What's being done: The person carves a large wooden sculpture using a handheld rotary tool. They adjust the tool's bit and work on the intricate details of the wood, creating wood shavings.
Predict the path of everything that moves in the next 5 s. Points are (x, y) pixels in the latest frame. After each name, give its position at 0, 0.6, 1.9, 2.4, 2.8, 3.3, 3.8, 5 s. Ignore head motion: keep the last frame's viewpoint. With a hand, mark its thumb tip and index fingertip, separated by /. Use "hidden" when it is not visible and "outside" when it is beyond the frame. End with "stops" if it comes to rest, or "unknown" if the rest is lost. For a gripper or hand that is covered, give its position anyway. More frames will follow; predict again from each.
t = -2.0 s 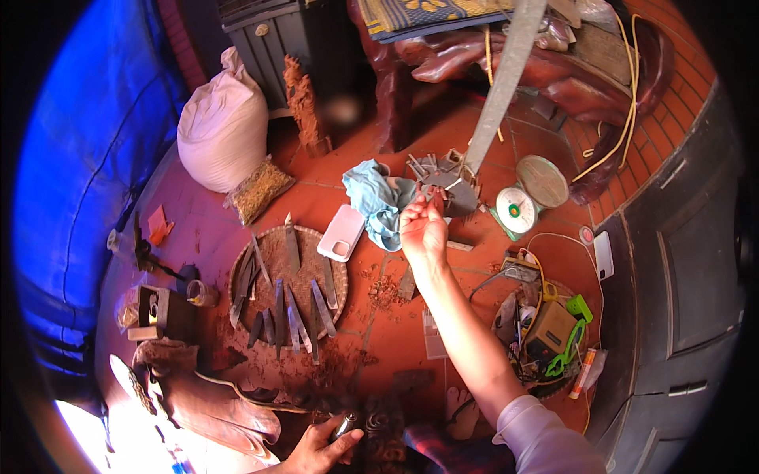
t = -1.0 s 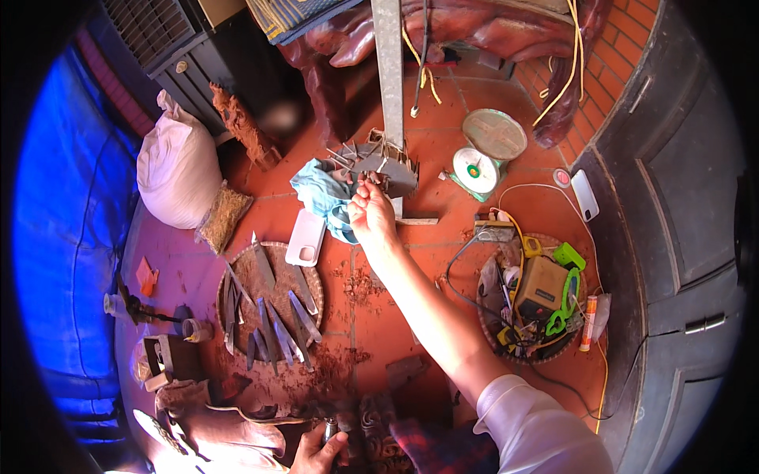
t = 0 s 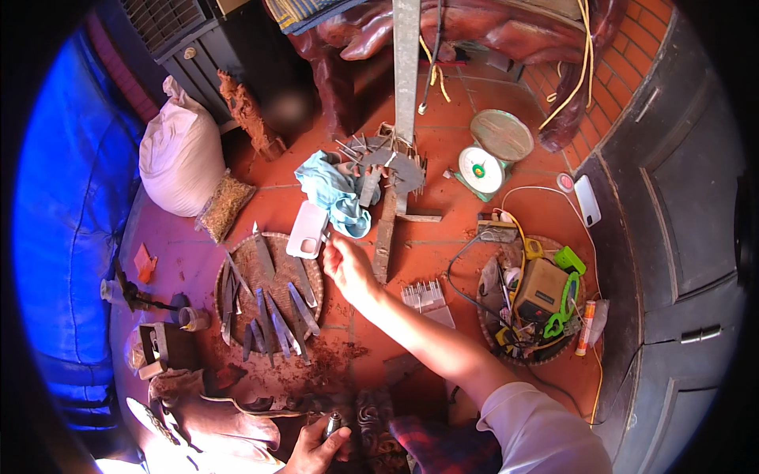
handheld rotary tool: (332, 429) (329, 435) (302, 414) (394, 355) (401, 335) (407, 345) (408, 317) (452, 310)
left hand: (348, 430)/(351, 425) (342, 432)/(345, 436) (307, 410)/(326, 425) (390, 333)/(404, 355) (394, 307)/(408, 329) (403, 319)/(415, 339) (400, 298)/(418, 316) (380, 183)/(392, 177)
right hand: (336, 239)/(332, 245) (383, 301)/(381, 306) (483, 279)/(482, 277) (496, 248)/(498, 243) (469, 168)/(442, 174) (426, 133)/(394, 159) (459, 243)/(439, 267) (451, 328)/(444, 333)

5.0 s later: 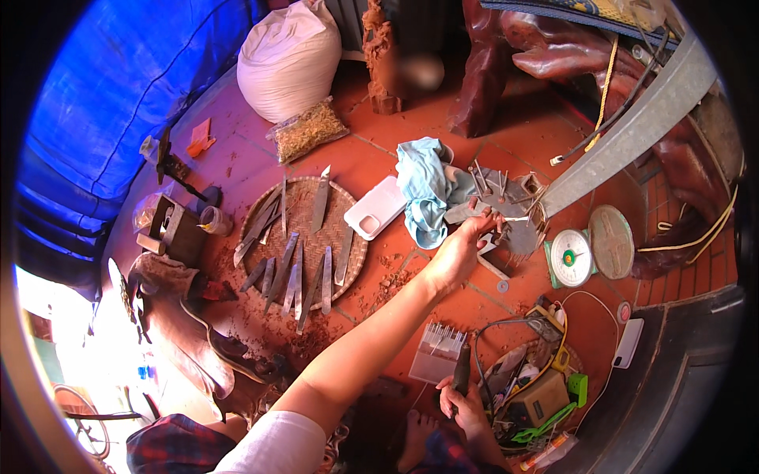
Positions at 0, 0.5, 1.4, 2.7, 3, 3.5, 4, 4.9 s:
handheld rotary tool: (461, 373) (460, 372) (459, 373) (452, 372) (453, 374) (435, 374) (431, 377) (411, 382)
left hand: (483, 220)/(497, 221) (478, 236)/(497, 220) (459, 149)/(493, 164) (447, 158)/(455, 161) (438, 149)/(443, 149) (438, 170)/(439, 152) (427, 196)/(426, 181) (418, 363)/(417, 376)
right hand: (449, 390)/(440, 387) (448, 389)/(442, 387) (447, 390)/(441, 388) (440, 388)/(433, 390) (439, 388)/(434, 390) (422, 390)/(420, 393) (422, 395)/(418, 394) (420, 407)/(424, 398)

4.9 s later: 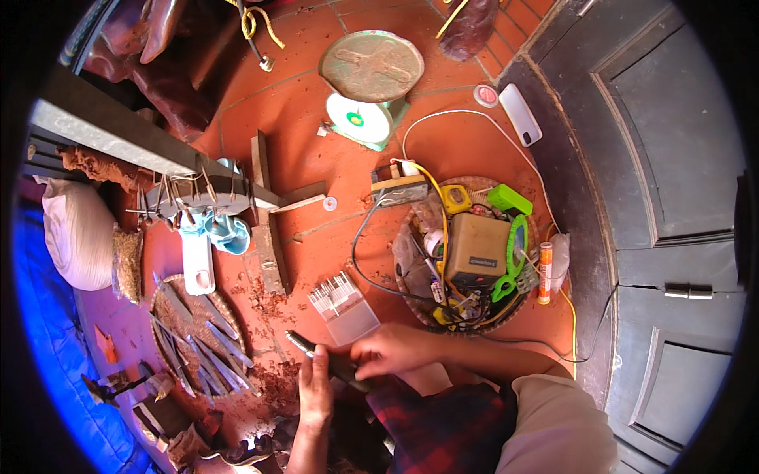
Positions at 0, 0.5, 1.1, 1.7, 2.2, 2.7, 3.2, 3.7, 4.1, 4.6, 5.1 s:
handheld rotary tool: (332, 364) (330, 373) (327, 370) (329, 371) (315, 376) (326, 376) (358, 368) (345, 374) (348, 374) (359, 378) (357, 378)
small white round cup: (434, 243) (434, 243) (434, 243) (434, 243) (434, 243) (434, 243) (429, 245) (448, 215) (432, 241) (427, 247) (427, 247)
left hand: (316, 348)/(336, 352) (316, 361)/(341, 367) (316, 358)/(333, 360) (313, 358)/(325, 358) (294, 362)/(310, 361) (312, 362)/(326, 361) (352, 358)/(364, 358) (338, 362)/(351, 362) (341, 363)/(354, 363) (355, 368)/(368, 367) (352, 369)/(366, 368)
right hand: (360, 376)/(360, 362) (490, 200)/(484, 187) (483, 213)/(482, 190) (482, 205)/(481, 201) (486, 204)/(485, 200) (491, 203)/(490, 190) (423, 260)/(426, 228) (449, 216)/(453, 201) (433, 249)/(437, 227) (432, 317)/(436, 304) (456, 325)/(457, 313)

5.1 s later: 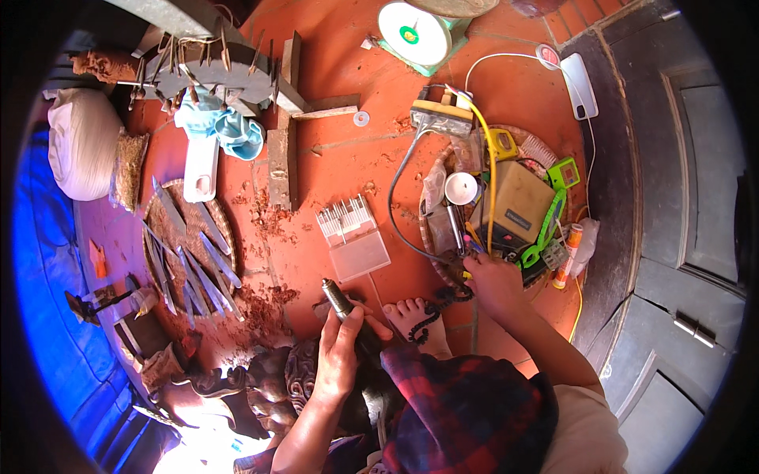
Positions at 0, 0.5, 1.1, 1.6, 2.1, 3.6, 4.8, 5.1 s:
handheld rotary tool: (355, 320) (329, 315) (352, 342) (383, 317) (437, 293) (437, 268) (439, 263) (430, 260)
light blue cloth: (223, 123) (223, 123) (223, 123) (223, 123) (223, 123) (86, 175) (122, 114) (122, 114)
red mug: hidden hidden hidden hidden hidden (131, 132) (150, 120) (150, 134)
left hand: (352, 308)/(367, 309) (324, 305)/(340, 302) (359, 340)/(361, 329) (388, 334)/(382, 319) (298, 225)/(280, 192) (63, 219)/(61, 224) (165, 114)/(142, 122) (170, 127)/(144, 141)
right hand: (470, 283)/(474, 269) (469, 294)/(472, 273) (439, 308)/(438, 294) (410, 338)/(391, 316) (427, 317)/(423, 304) (427, 279)/(423, 262) (442, 287)/(436, 261) (431, 278)/(427, 266)

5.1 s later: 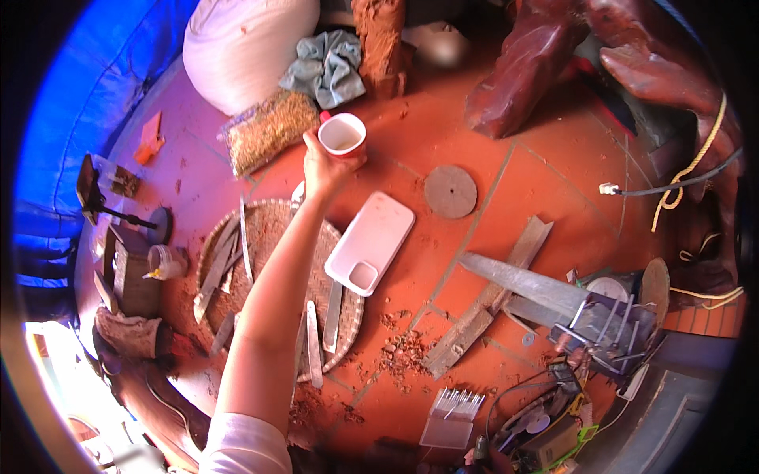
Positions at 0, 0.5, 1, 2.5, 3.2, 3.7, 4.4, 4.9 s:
handheld rotary tool: (480, 451) (480, 464) (467, 472) (447, 465) (443, 455) outside outside outside
green kitchen scale: (621, 299) (621, 299) (621, 299) (652, 274) (668, 274) stops
left hand: (362, 154)/(321, 129) (405, 269)/(403, 254) (428, 356)/(432, 325) (452, 464)/(445, 457) (445, 447)/(443, 434) outside/(439, 472) outside outside
right hand: (473, 464)/(474, 454) (471, 473)/(471, 469) outside/(456, 470) (661, 273)/(658, 267) (574, 362)/(573, 359) (533, 416)/(536, 405) (534, 398)/(568, 360) (523, 399)/(561, 352)

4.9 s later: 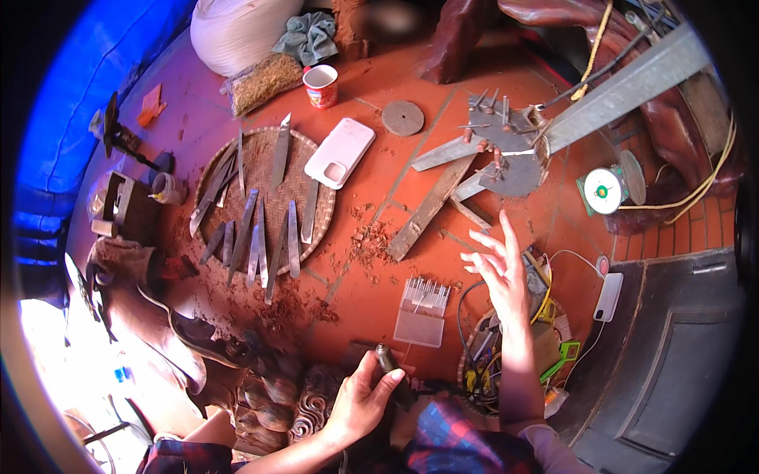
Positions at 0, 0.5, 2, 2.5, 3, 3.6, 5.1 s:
handheld rotary tool: (394, 373) (395, 368) (405, 363) (401, 367) (394, 369) (394, 370) (386, 388)
left hand: (398, 372)/(397, 361) (403, 374)/(398, 361) (412, 374)/(401, 359) (412, 376)/(398, 358) (405, 375)/(397, 363) (405, 377)/(403, 362) (395, 383)/(390, 378)
right hand: (478, 256)/(504, 215) (580, 170)/(555, 160) (586, 133)/(563, 123) (611, 152)/(584, 155) (593, 160)/(566, 146) (582, 165)/(558, 148) (375, 412)/(354, 379)

